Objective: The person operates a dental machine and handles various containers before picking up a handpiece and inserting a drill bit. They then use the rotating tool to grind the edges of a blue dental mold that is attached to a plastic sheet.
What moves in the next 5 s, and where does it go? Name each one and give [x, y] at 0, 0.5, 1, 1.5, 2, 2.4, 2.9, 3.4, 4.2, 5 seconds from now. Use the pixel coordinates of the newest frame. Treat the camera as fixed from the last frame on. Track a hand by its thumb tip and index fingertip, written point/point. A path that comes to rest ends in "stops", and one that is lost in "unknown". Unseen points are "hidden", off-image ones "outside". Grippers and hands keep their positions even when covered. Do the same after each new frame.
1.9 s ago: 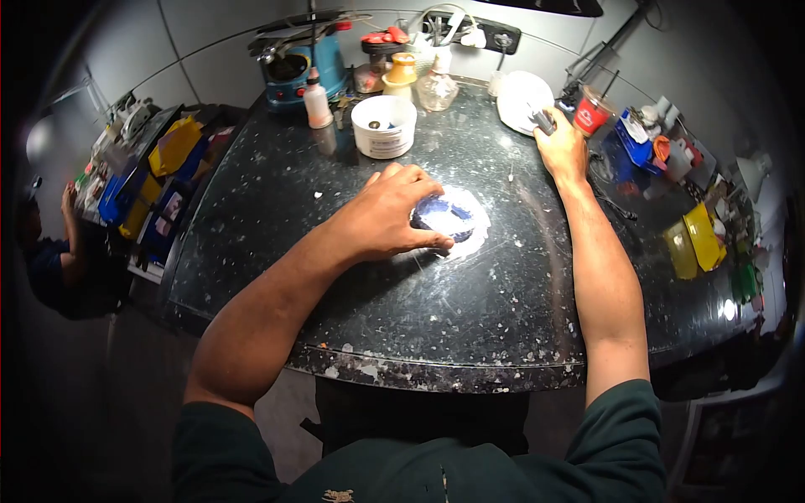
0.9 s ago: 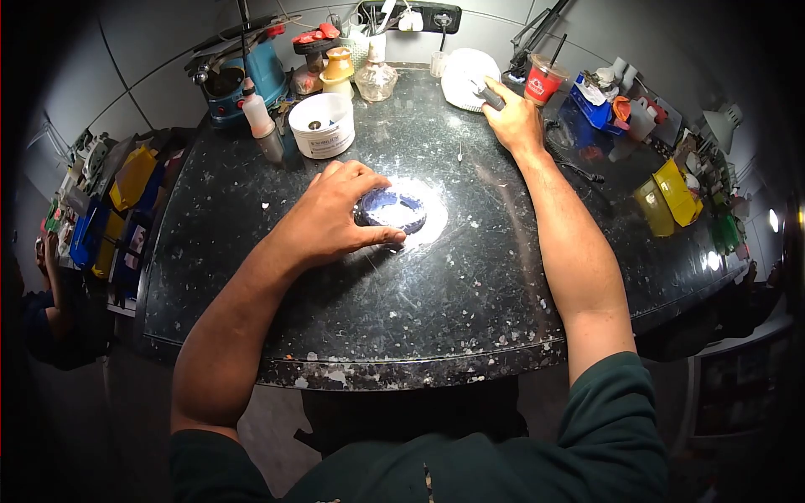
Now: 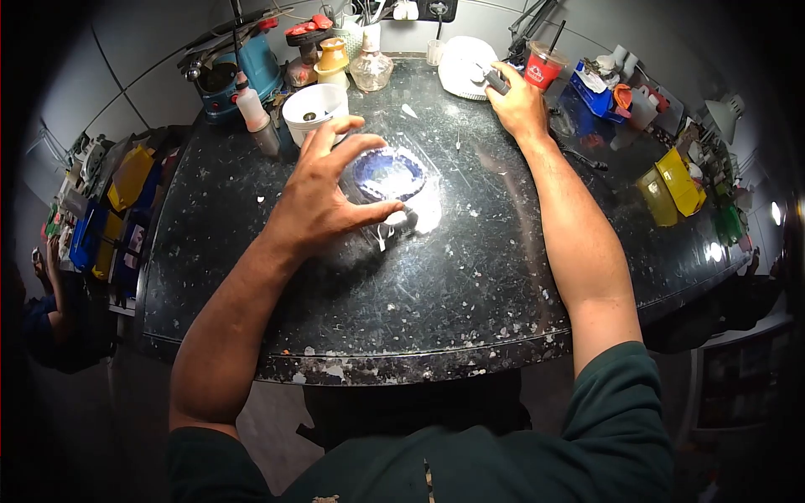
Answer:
blue dental mold on clear plastic sheet: [387, 175] [419, 117] [396, 127] [383, 144] [389, 160] stops
black dental handpiece with cutting disc: [503, 89] [517, 135] [478, 164] [478, 133] [465, 149] [464, 153] [460, 157] stops
left hand: [391, 206]/[376, 146] [410, 152]/[409, 82] [346, 114]/[367, 111] [355, 120]/[372, 118] [366, 134]/[379, 129] [370, 142]/[382, 130] [371, 143]/[379, 142] [368, 146]/[378, 133] stops
right hand: [487, 85]/[494, 65] [473, 114]/[466, 114] [449, 161]/[439, 132] [456, 151]/[456, 123] [436, 190]/[456, 144] [431, 185]/[459, 152] [428, 186]/[461, 160] stops

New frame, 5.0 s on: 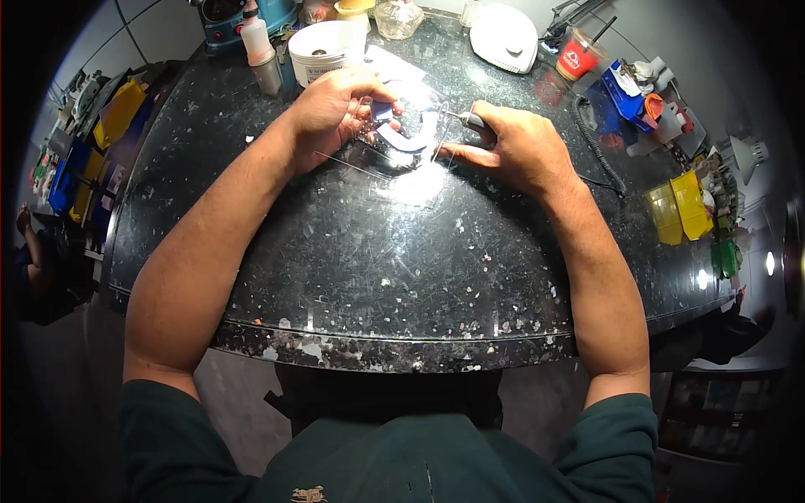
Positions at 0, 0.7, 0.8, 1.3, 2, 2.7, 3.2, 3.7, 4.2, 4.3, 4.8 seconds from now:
left hand: [388, 92]/[396, 79] [388, 90]/[396, 95] [387, 91]/[395, 92] [388, 89]/[394, 97] [388, 91]/[394, 98] [389, 94]/[397, 88] [385, 88]/[395, 81] stops
right hand: [446, 151]/[483, 133] [449, 153]/[479, 126] [449, 153]/[480, 127] [447, 154]/[481, 130] [445, 154]/[482, 135] [446, 155]/[481, 136] [447, 144]/[481, 130] [449, 144]/[481, 129] [447, 145]/[478, 130] [447, 146]/[478, 130] [452, 132]/[490, 121]

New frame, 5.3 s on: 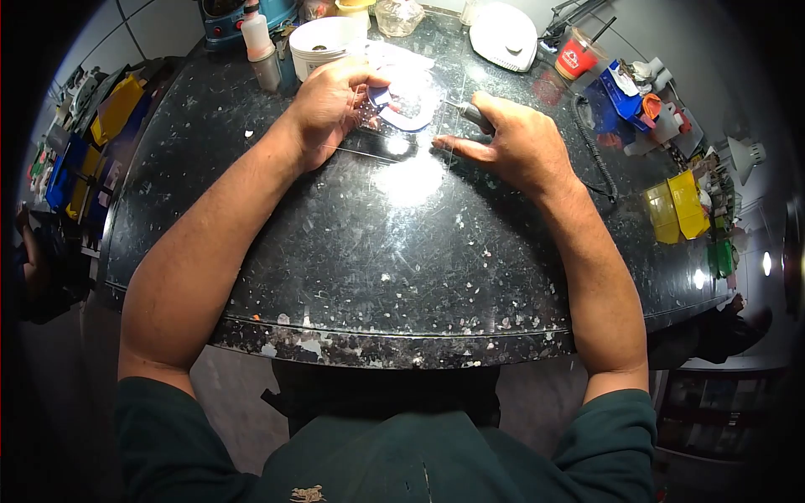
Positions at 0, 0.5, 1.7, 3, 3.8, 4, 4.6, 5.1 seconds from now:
left hand: [379, 76]/[394, 70] [378, 86]/[392, 77] [378, 78]/[392, 69] [389, 81]/[405, 76] [378, 74]/[394, 62] [378, 67]/[395, 56] stops
right hand: [444, 141]/[483, 122] [442, 146]/[483, 125] [448, 141]/[485, 122] [448, 159]/[492, 136] [447, 159]/[485, 122] [444, 176]/[477, 117] stops

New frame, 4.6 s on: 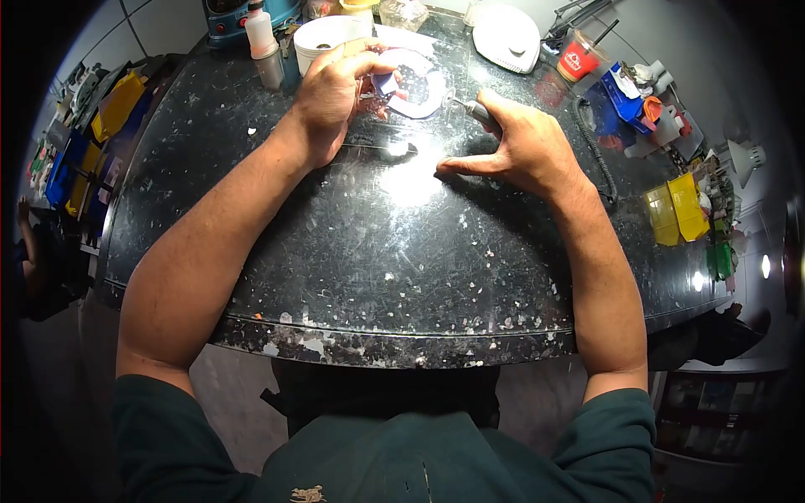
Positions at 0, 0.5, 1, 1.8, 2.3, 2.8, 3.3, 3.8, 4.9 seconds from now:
left hand: [384, 60]/[394, 48] [382, 62]/[398, 53] [383, 61]/[400, 52] [387, 61]/[407, 56] [387, 63]/[406, 61] [387, 63]/[402, 58] [386, 65]/[403, 56] [388, 64]/[406, 56] [389, 66]/[409, 63]

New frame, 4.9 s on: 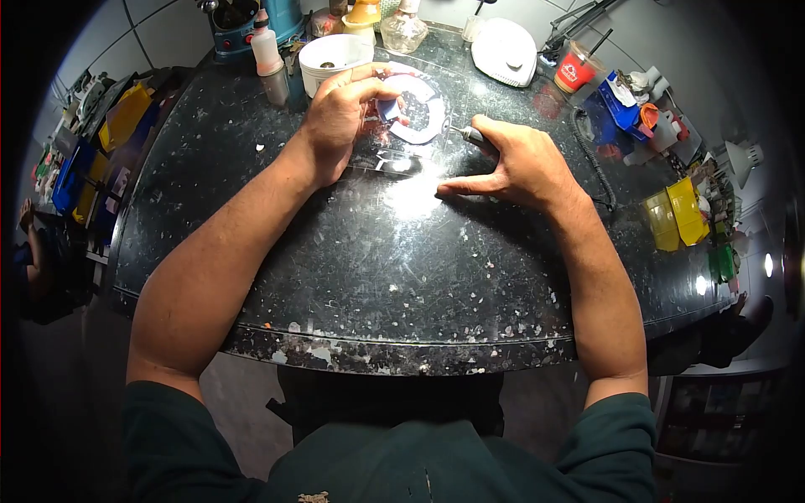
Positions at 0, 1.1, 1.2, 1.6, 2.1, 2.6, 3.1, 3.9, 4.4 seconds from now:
blue dental mold on clear plastic sheet: [411, 109] [411, 109] [411, 109] [408, 98] [411, 96] [411, 97] [410, 97] [411, 97] [417, 93]
black dental handpiece with cutting disc: [485, 142] [483, 144] [483, 144] [486, 133] [487, 136] [486, 136] [484, 136] [484, 137] [507, 120]
left hand: [391, 86]/[410, 81] [389, 84]/[405, 75] [387, 85]/[401, 75] [386, 77]/[397, 63] [387, 76]/[406, 65] [389, 78]/[404, 63] [386, 78]/[406, 66] [387, 77]/[402, 65] [385, 74]/[397, 64]
right hand: [447, 190]/[492, 146] [445, 192]/[488, 152] [446, 192]/[486, 151] [442, 167]/[481, 131] [444, 165]/[477, 135] [445, 165]/[488, 140] [444, 167]/[480, 137] [444, 167]/[478, 138] [466, 135]/[497, 114]

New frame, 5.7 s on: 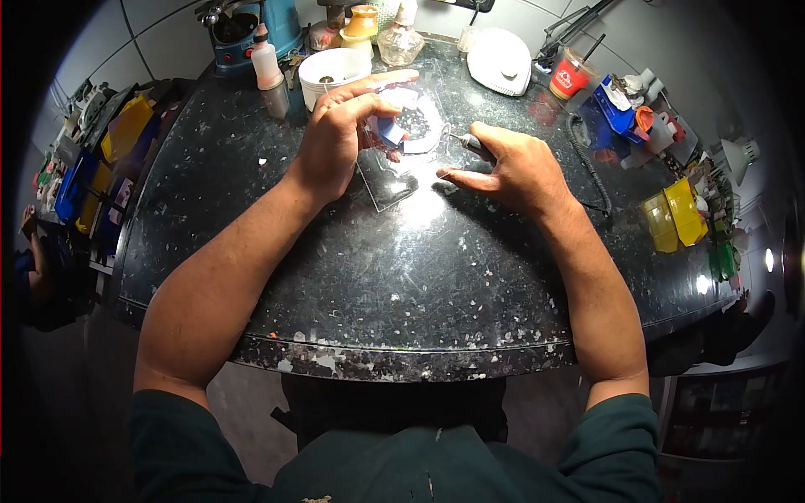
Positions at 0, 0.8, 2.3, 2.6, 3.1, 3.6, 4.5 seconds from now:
left hand: [385, 102]/[411, 88] [380, 98]/[408, 85] [381, 97]/[406, 75] [381, 94]/[401, 64] [390, 96]/[408, 59] stops

